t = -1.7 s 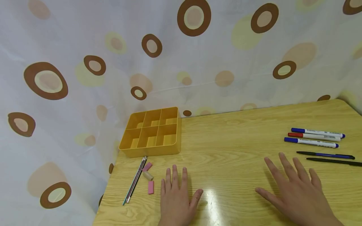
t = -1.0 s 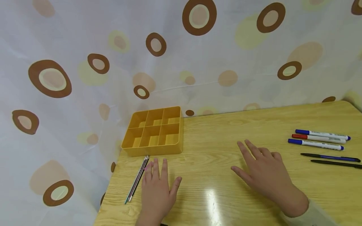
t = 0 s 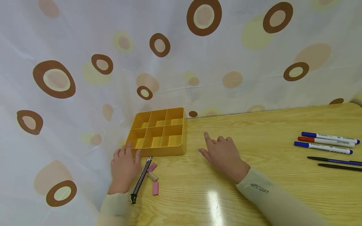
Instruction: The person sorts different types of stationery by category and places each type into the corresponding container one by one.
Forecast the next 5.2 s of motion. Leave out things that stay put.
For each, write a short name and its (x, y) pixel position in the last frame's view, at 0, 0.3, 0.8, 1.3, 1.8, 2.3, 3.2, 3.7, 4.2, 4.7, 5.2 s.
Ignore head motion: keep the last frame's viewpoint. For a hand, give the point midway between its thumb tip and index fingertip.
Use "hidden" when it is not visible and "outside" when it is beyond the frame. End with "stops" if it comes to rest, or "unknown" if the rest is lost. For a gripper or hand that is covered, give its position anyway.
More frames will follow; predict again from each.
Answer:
yellow six-compartment tray: (157, 132) (157, 132) (157, 132) (157, 132) (157, 132) (159, 132) (171, 132) (176, 132) (182, 132) (191, 133) (200, 132)
left hand: (141, 144) (133, 143) (132, 145) (132, 144) (132, 143) (134, 143) (147, 145) (152, 145) (159, 148) (167, 148) (175, 147)
right hand: (206, 142) (198, 142) (187, 143) (185, 142) (184, 141) (186, 141) (201, 140) (207, 139) (215, 140) (224, 140) (234, 140)

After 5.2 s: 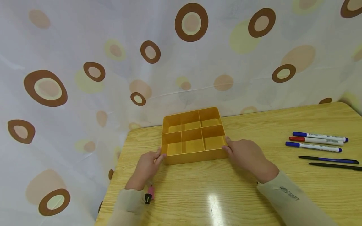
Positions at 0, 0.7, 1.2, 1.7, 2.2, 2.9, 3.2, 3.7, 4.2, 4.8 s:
yellow six-compartment tray: (192, 136) (202, 135) (209, 133) (212, 133) (213, 133) (214, 134) (215, 135) (216, 138) (218, 143) (219, 150)
left hand: (169, 151) (178, 149) (184, 148) (188, 148) (188, 147) (189, 149) (189, 150) (190, 154) (190, 160) (190, 166)
right hand: (226, 142) (236, 141) (244, 141) (249, 141) (248, 141) (250, 143) (252, 144) (254, 148) (257, 155) (261, 163)

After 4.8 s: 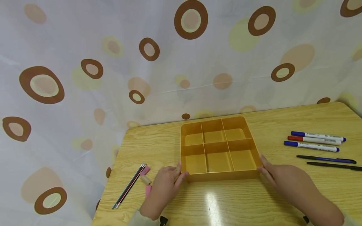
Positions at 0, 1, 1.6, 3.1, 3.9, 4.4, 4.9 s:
yellow six-compartment tray: (218, 149) (220, 156) (222, 159) stops
left hand: (189, 165) (190, 175) (191, 179) (183, 179) (134, 182) (130, 188) (131, 193)
right hand: (260, 162) (265, 172) (267, 176) stops

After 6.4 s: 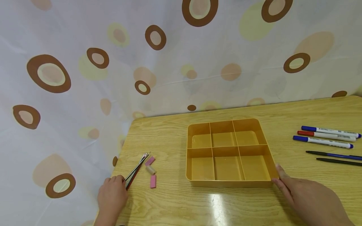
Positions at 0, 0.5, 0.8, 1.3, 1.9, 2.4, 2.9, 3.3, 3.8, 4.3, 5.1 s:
black striped pencil: (134, 172) (139, 164) (153, 159) (167, 158) (178, 157) (183, 158) (186, 154) (189, 154) (191, 151) stops
left hand: (131, 180) (136, 169) (148, 163) (161, 160) (168, 157) (174, 154) (180, 151) (184, 149) (185, 146) (184, 143) (177, 146)

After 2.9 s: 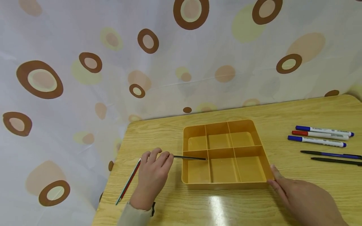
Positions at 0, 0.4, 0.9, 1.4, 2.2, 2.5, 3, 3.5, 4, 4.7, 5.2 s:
black striped pencil: (182, 157) (185, 156) (187, 153) stops
left hand: (176, 154) (179, 152) (180, 148) (179, 146) (172, 149) (163, 155) (145, 165) (134, 179) (132, 186) (128, 193) (128, 192)

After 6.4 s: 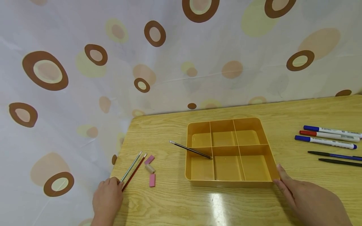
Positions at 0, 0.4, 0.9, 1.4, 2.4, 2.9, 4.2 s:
teal pencil: (127, 174) (129, 167) hidden hidden (177, 152) (186, 153) (191, 149)
left hand: (127, 182) (130, 175) (134, 168) (144, 165) (166, 154) (175, 152) (185, 148)

